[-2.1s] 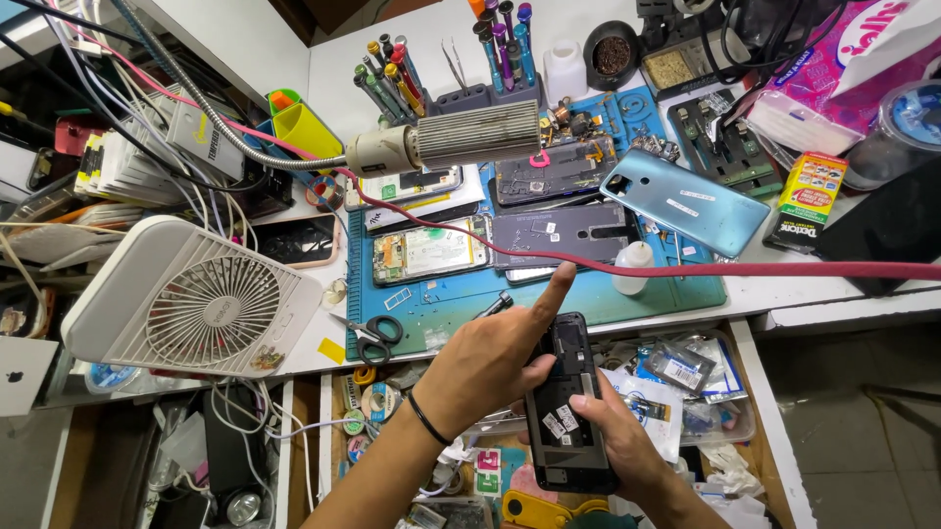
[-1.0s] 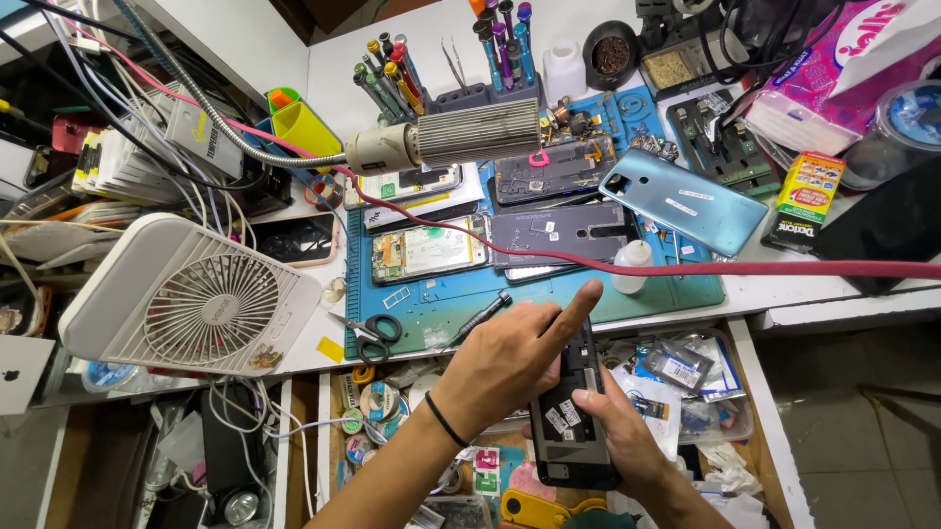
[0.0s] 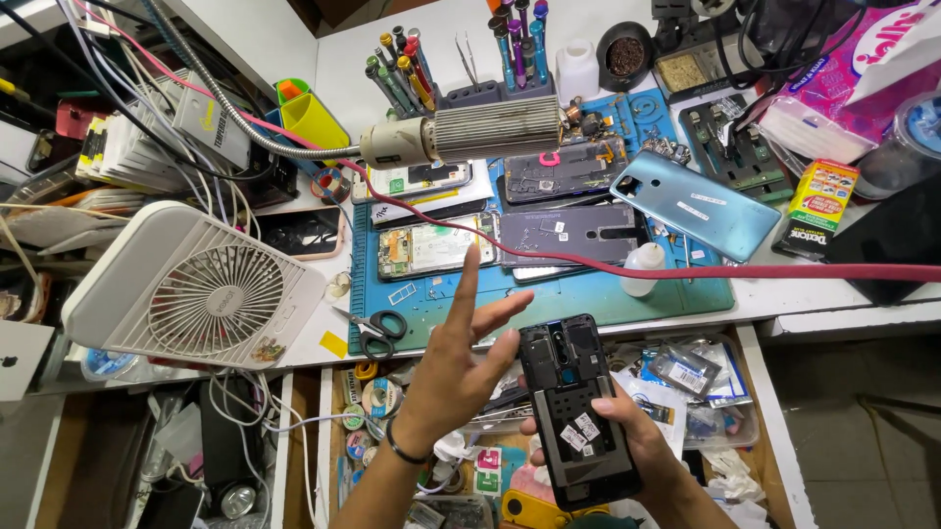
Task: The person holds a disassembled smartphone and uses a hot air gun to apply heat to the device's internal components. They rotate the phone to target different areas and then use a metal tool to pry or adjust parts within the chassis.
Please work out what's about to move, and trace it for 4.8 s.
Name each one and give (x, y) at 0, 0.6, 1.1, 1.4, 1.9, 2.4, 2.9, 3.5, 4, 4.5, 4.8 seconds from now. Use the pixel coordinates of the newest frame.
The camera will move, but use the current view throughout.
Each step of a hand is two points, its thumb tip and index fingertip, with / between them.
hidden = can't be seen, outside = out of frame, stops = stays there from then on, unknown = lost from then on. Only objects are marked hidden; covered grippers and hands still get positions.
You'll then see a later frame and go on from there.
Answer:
black disassembled smartphone: (578, 411) (571, 397) (581, 389) (580, 400) (583, 402) (582, 390) (576, 383) (593, 405) (592, 401) (588, 394) (570, 369)
left hand: (516, 336)/(471, 254) (549, 453)/(507, 394) (447, 391)/(440, 346) (480, 370)/(485, 336) (483, 346)/(490, 314) (475, 329)/(475, 299) (557, 416)/(490, 355) (517, 422)/(548, 393) (519, 411)/(546, 385) (532, 371)/(541, 368) (579, 458)/(550, 378)
right hand: (590, 399)/(537, 373) (610, 367)/(529, 368) (615, 349)/(540, 350) (615, 359)/(542, 355) (618, 362)/(544, 357) (611, 351)/(540, 352) (617, 374)/(583, 367) unknown

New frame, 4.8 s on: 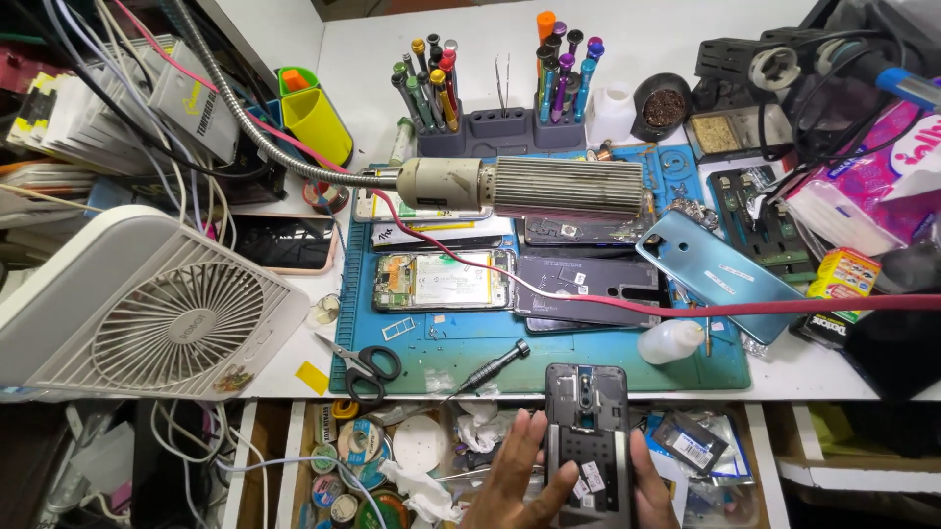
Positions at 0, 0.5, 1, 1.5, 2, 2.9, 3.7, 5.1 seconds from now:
black disassembled smartphone: (588, 448) (573, 411) (556, 288) (535, 254) (528, 238) (521, 240) (537, 250) (522, 251)
left hand: outside/(575, 466) (548, 484)/(549, 445) (510, 315)/(500, 300) (501, 251)/(492, 237) (484, 216)/(479, 217) (482, 210)/(475, 212) (493, 218)/(483, 214) (480, 229)/(460, 231)
right hand: (639, 428)/(534, 427) (638, 362)/(548, 357) (593, 267)/(553, 244) (576, 216)/(534, 207) (571, 203)/(535, 198) (560, 204)/(529, 203) (585, 218)/(556, 224) (576, 202)/(534, 205)

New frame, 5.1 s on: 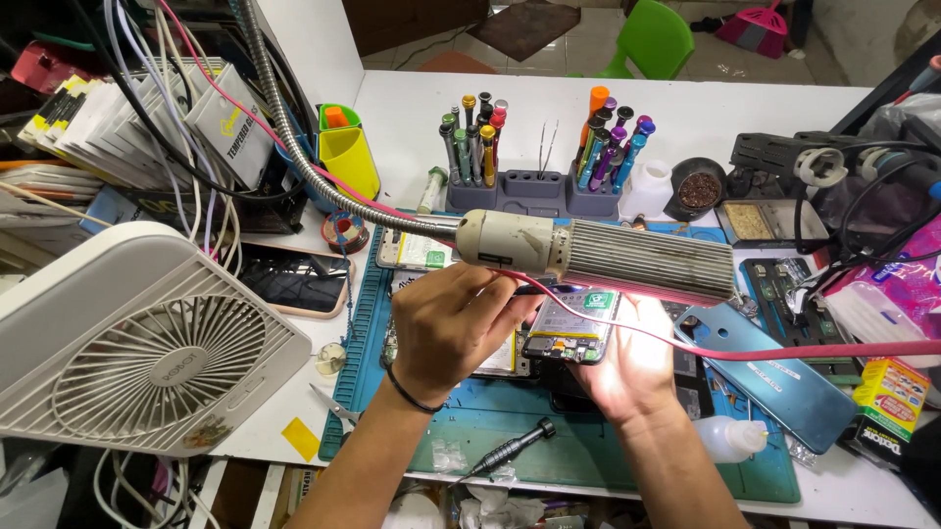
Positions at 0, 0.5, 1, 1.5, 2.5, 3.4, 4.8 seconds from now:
black disassembled smartphone: (570, 320) (567, 328) (566, 329) (561, 328) (570, 346) outside outside
left hand: (533, 291)/(510, 291) (543, 315)/(518, 302) (539, 322)/(517, 308) (535, 329)/(513, 311) (524, 348)/(506, 320) outside/(567, 451) outside
right hand: (626, 273)/(581, 271) (625, 282)/(577, 279) (624, 280)/(582, 267) (596, 301)/(592, 281) (586, 320)/(579, 289) outside/(607, 502) outside

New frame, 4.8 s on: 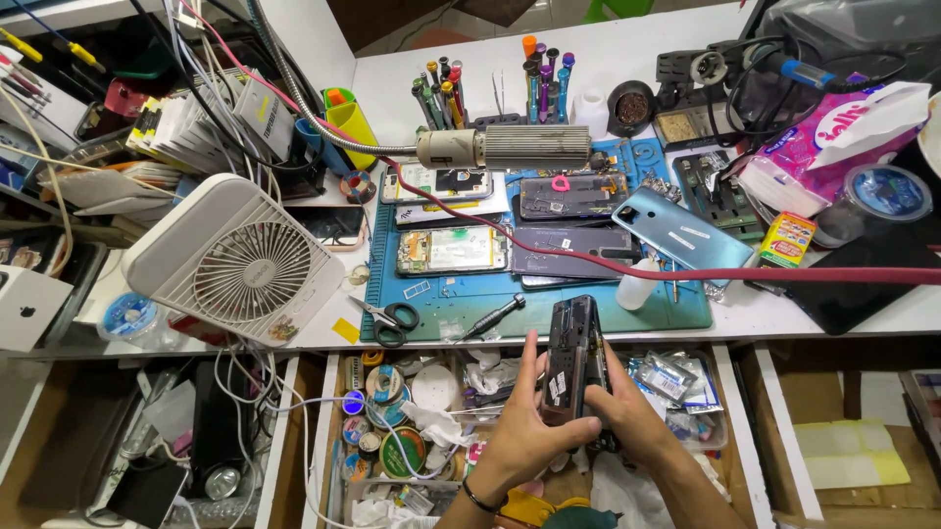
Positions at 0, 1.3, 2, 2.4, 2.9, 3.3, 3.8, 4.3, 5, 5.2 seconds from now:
black disassembled smartphone: (575, 364) (541, 329) (544, 324) (544, 319) (544, 318) (540, 326) (537, 337) stops
left hand: (595, 417)/(526, 330) (525, 342)/(512, 305) (514, 327)/(516, 290) (509, 315)/(518, 286) (507, 306)/(519, 283) (513, 342)/(520, 298) (515, 370)/(513, 315) (517, 370)/(515, 312) (516, 368)/(515, 312) (529, 378)/(518, 313)
right hand: (584, 392)/(569, 331) (538, 324)/(551, 285) (555, 302)/(556, 278) (552, 290)/(551, 268) (554, 283)/(562, 264) (549, 313)/(555, 277) (545, 333)/(565, 289) (552, 332)/(562, 287) (541, 332)/(565, 280) (540, 330)/(552, 276)

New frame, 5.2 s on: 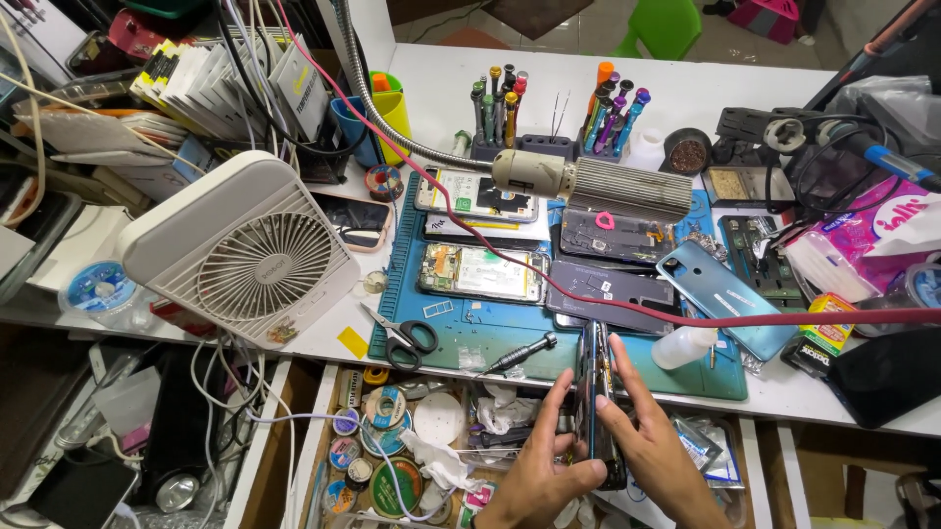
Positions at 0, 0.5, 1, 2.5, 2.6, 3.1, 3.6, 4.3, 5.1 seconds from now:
black disassembled smartphone: (595, 404) (596, 401) (594, 403) (601, 403) (600, 403) (604, 408) (613, 422) (619, 425) (609, 421)
left hand: (601, 462)/(570, 370) (596, 462)/(568, 370) (578, 442)/(552, 369) (478, 312)/(474, 291) (443, 308)/(442, 285) (445, 366)/(451, 347) (511, 457)/(515, 458) (504, 456)/(517, 453) (526, 414)/(527, 402)
right hand: (599, 396)/(611, 333) (599, 394)/(605, 334) (595, 395)/(603, 335) (607, 393)/(612, 335) (606, 395)/(611, 335) (611, 401)/(613, 339) (615, 412)/(616, 344) stops

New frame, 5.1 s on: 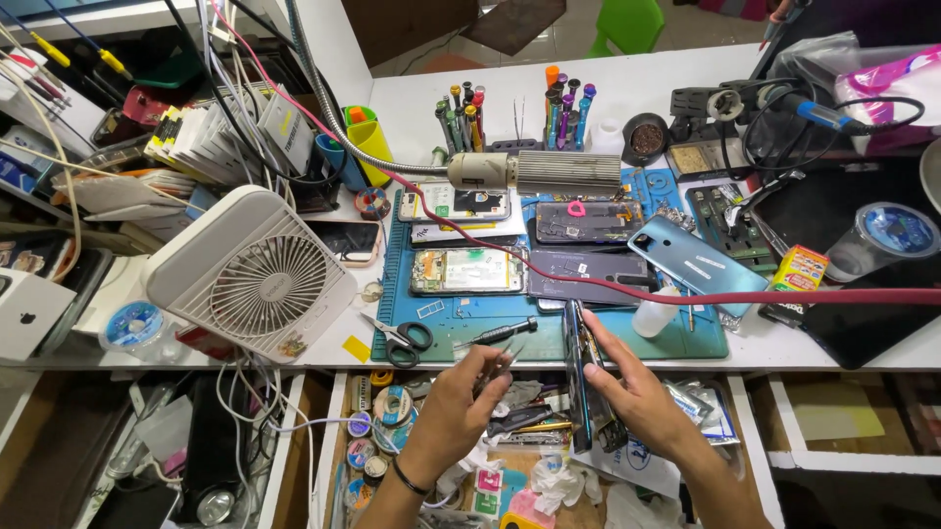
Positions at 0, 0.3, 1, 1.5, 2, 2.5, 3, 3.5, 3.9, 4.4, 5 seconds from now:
metal tweezers: (500, 361) (531, 326) (550, 315) (556, 310) hidden hidden hidden hidden hidden (541, 325) (543, 366)
left hand: (507, 378)/(509, 369) (533, 337)/(527, 321) (538, 333)/(547, 307) (546, 308)/(543, 309) (540, 321)/(553, 317) (537, 327)/(543, 330) (543, 330)/(547, 332) (544, 330)/(546, 333) (536, 342)/(549, 339) (542, 343)/(546, 329) (571, 347)/(556, 358)

